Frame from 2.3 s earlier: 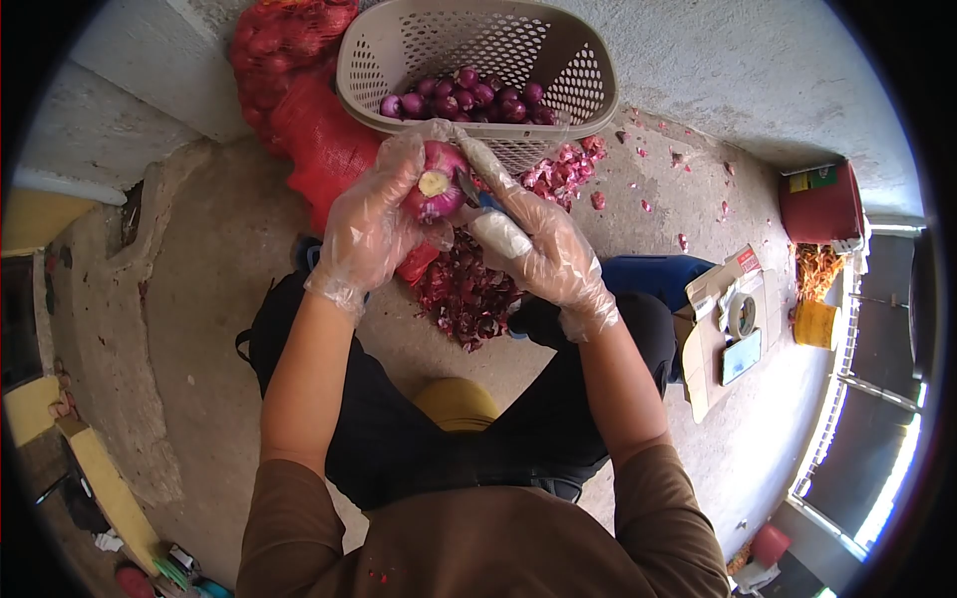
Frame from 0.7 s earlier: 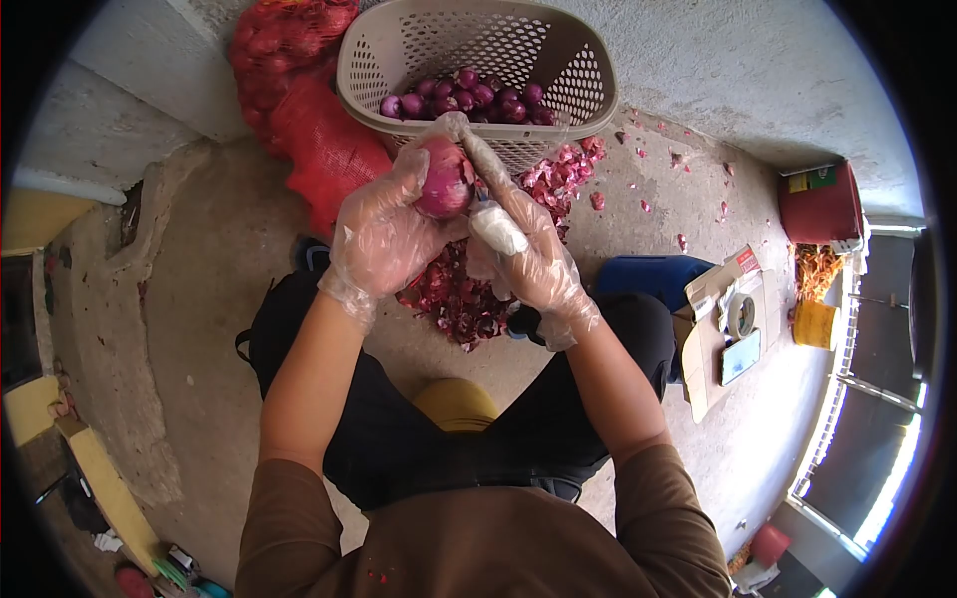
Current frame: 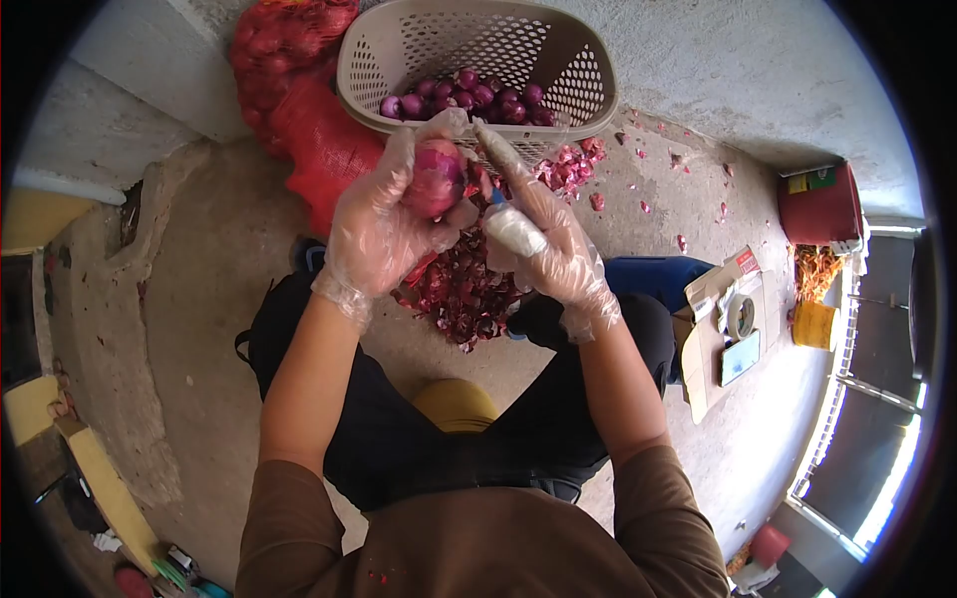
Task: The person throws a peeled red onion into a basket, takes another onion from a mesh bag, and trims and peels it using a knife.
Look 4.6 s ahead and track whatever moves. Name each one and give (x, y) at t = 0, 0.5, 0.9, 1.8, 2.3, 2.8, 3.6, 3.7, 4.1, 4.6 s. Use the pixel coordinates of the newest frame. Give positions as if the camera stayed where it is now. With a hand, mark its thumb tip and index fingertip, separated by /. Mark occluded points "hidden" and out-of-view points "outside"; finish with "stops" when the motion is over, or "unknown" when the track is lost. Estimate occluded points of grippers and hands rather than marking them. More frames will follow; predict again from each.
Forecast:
red onion: (434, 178) (443, 200) (442, 203) (439, 193) (444, 187) (443, 192) (434, 184) stops
small blue-handled knife: (493, 194) (491, 218) (497, 202) (490, 196) (495, 217) (498, 215) (497, 206) (498, 205) (497, 215) (493, 203)
left hand: (392, 136)/(447, 125) (411, 151)/(462, 159) (417, 164)/(467, 156) (407, 170)/(461, 153) (415, 155)/(444, 145) (441, 173)/(443, 158) (449, 189)/(445, 152) (449, 189)/(445, 152) (445, 168)/(453, 144) (441, 182)/(444, 147)
right hand: (492, 219)/(483, 151) (484, 241)/(475, 150) (485, 221)/(477, 149) (482, 223)/(472, 159) (490, 231)/(487, 143) (482, 233)/(473, 152) (481, 229)/(474, 166) (486, 221)/(479, 159) (481, 234)/(479, 154) (479, 219)/(467, 182)

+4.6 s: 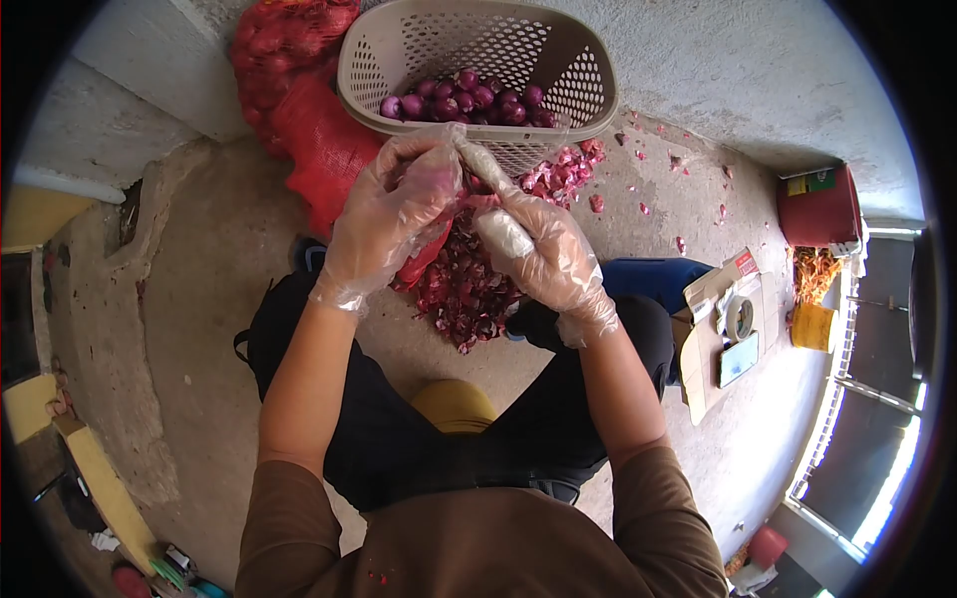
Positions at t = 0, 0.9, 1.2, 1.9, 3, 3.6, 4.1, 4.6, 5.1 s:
small blue-handled knife: (493, 203) (495, 215) (497, 215) (486, 226) (483, 218) (489, 212) (481, 224) (477, 210) (473, 216)
left hand: (442, 183)/(445, 148) (406, 153)/(444, 131) (407, 155)/(453, 144) (396, 143)/(450, 147) (382, 143)/(439, 146) (376, 141)/(426, 138) (405, 156)/(436, 135) stops
right hand: (479, 220)/(468, 183) (479, 238)/(478, 152) (477, 235)/(480, 146) (471, 249)/(459, 162) (462, 242)/(452, 173) (469, 237)/(464, 165) (462, 250)/(458, 155) (468, 233)/(463, 161) (464, 245)/(455, 179)

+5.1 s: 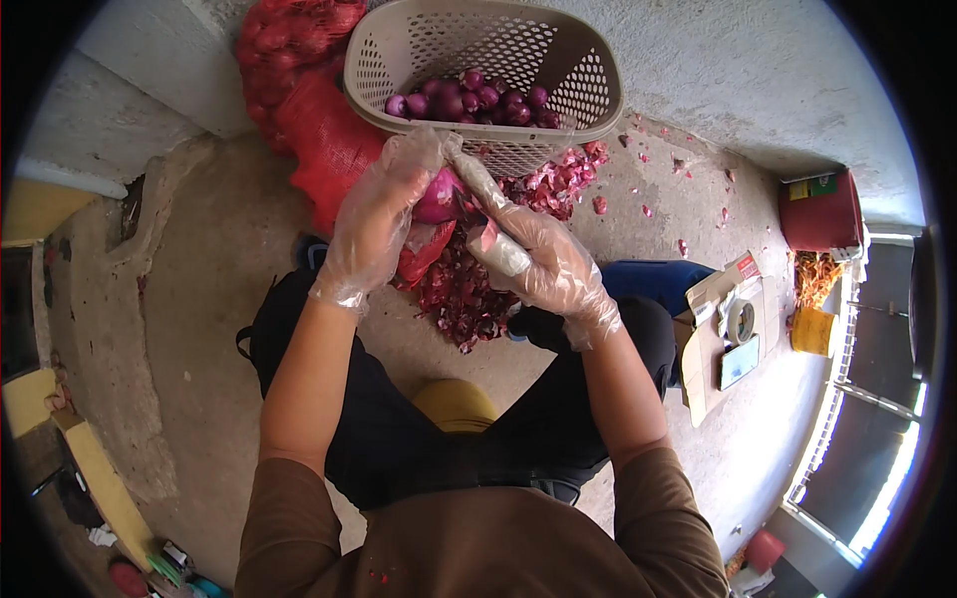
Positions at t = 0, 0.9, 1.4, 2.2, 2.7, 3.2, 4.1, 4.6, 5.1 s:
red onion: (437, 194) (442, 186) (444, 188) (439, 174) (446, 178) (446, 198) (445, 188) (447, 203) (459, 212)
small blue-handled knife: (481, 215) (505, 207) (486, 205) (513, 197) (495, 217) (488, 212) (512, 213) (497, 218) (494, 199)
left hand: (417, 158)/(446, 138) (421, 170)/(446, 135) (439, 179)/(448, 143) (404, 141)/(448, 121) (416, 149)/(458, 119) (428, 160)/(468, 141) (411, 146)/(452, 127) (427, 158)/(460, 144) (445, 175)/(471, 155)
right hand: (472, 244)/(463, 178) (491, 220)/(483, 154) (480, 229)/(474, 167) (493, 217)/(501, 139) (469, 244)/(489, 140) (485, 239)/(476, 154) (495, 235)/(503, 135) (478, 249)/(476, 153) (494, 228)/(482, 167)

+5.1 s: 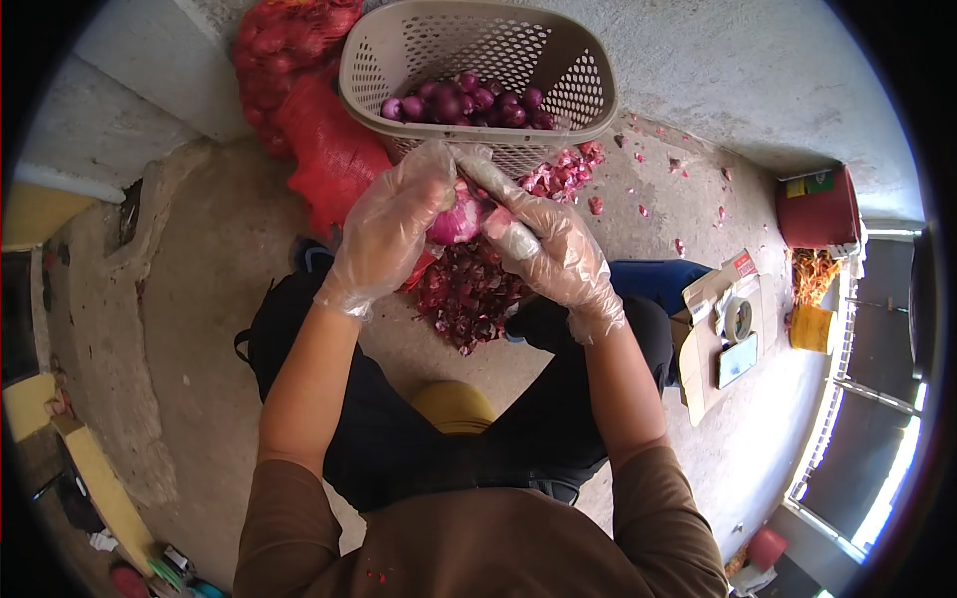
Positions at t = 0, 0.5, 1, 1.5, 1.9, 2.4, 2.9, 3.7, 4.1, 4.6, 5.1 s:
red onion: (453, 214) (442, 202) (442, 212) (437, 210) (435, 216) (442, 213) (439, 177) (438, 169) (441, 175) (440, 178) (449, 184)
small blue-handled knife: (487, 200) (498, 218) (479, 216) (514, 203) (481, 228) (493, 195) (502, 192) (470, 215) (482, 193) (491, 206) (494, 191)
left hand: (438, 177)/(465, 157) (398, 146)/(443, 149) (425, 187)/(429, 143) (393, 155)/(436, 157) (399, 152)/(439, 146) (396, 147)/(458, 147) (399, 146)/(447, 122) (404, 161)/(433, 119) (419, 175)/(438, 140) (435, 181)/(423, 133) (441, 184)/(428, 131)
right hand: (487, 229)/(475, 168) (483, 241)/(478, 154) (476, 247)/(461, 182) (488, 225)/(492, 154) (470, 255)/(461, 173) (487, 217)/(474, 164) (489, 211)/(495, 143) (447, 245)/(483, 144) (466, 223)/(480, 145) (475, 228)/(486, 140) (486, 206)/(477, 166)

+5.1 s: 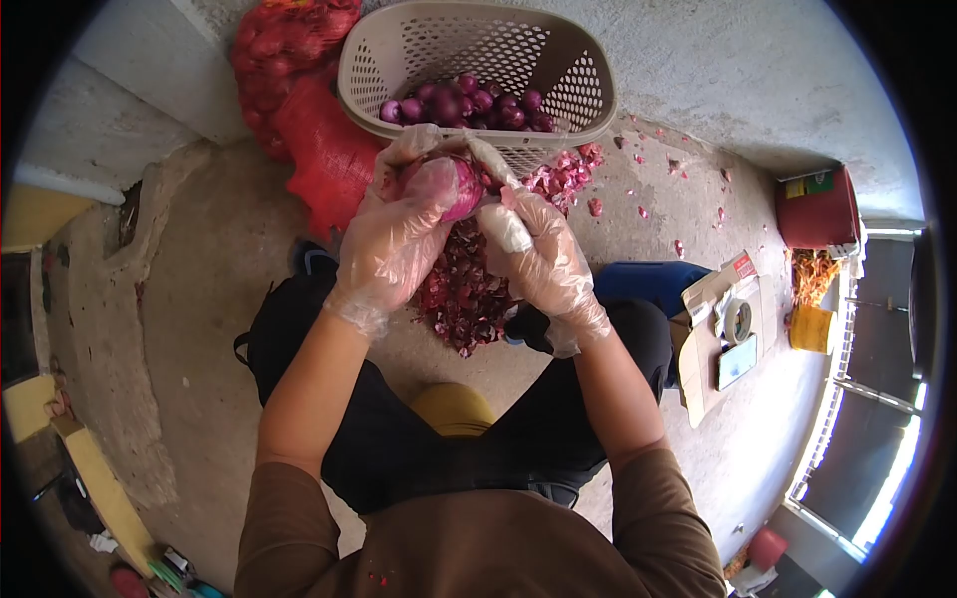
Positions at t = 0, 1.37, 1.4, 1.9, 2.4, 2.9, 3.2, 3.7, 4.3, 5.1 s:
red onion: (447, 188) (424, 187) (424, 187) (437, 192) (421, 183) (424, 177) (439, 182) (437, 185) (444, 184) (391, 187)
small blue-handled knife: (492, 194) (492, 222) (488, 222) (489, 196) (498, 204) (490, 203) (472, 214) (475, 221) (483, 216) (495, 212)
left hand: (439, 188)/(426, 135) (434, 220)/(428, 150) (435, 220)/(429, 150) (442, 228)/(430, 158) (437, 210)/(410, 143) (404, 182)/(404, 119) (426, 196)/(417, 132) (422, 192)/(427, 132) (414, 180)/(422, 135) (437, 192)/(410, 155)
right hand: (484, 210)/(475, 170) (481, 237)/(484, 173) (479, 239)/(481, 175) (480, 212)/(484, 227) (487, 218)/(490, 158) (476, 223)/(510, 144) (461, 247)/(475, 178) (466, 242)/(481, 170) (463, 238)/(487, 160) (477, 227)/(524, 132)

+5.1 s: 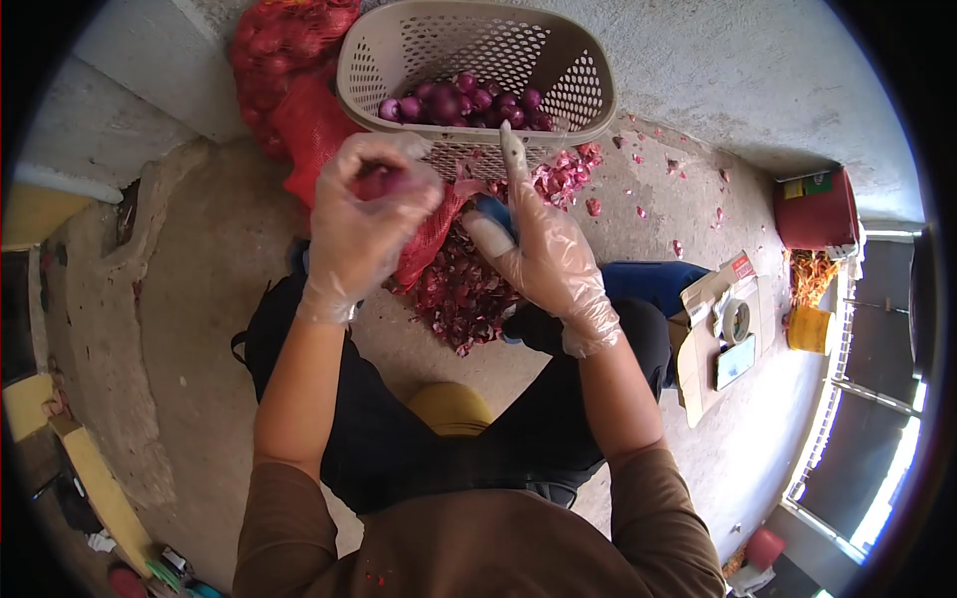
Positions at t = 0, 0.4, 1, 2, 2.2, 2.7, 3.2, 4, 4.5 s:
red onion: (389, 185) (423, 189) (426, 179) (441, 187) (436, 192) (432, 191) (440, 195) (434, 194) (430, 184)
small blue-handled knife: (493, 211) (482, 230) (480, 215) (500, 183) (512, 172) (479, 227) (483, 207) (481, 211) (506, 185)
left hand: (436, 190)/(409, 153) (459, 185)/(430, 166) (394, 152)/(424, 128) (392, 152)/(444, 130) (386, 152)/(448, 132) (382, 153)/(439, 138) (396, 149)/(446, 132) (387, 148)/(442, 127) (377, 162)/(426, 124)
right hand: (476, 226)/(524, 130) (478, 250)/(504, 156) (465, 236)/(499, 141) (491, 213)/(492, 149) (501, 203)/(506, 137) (466, 252)/(470, 159) (477, 234)/(475, 157) (479, 239)/(470, 167) (499, 217)/(494, 152)

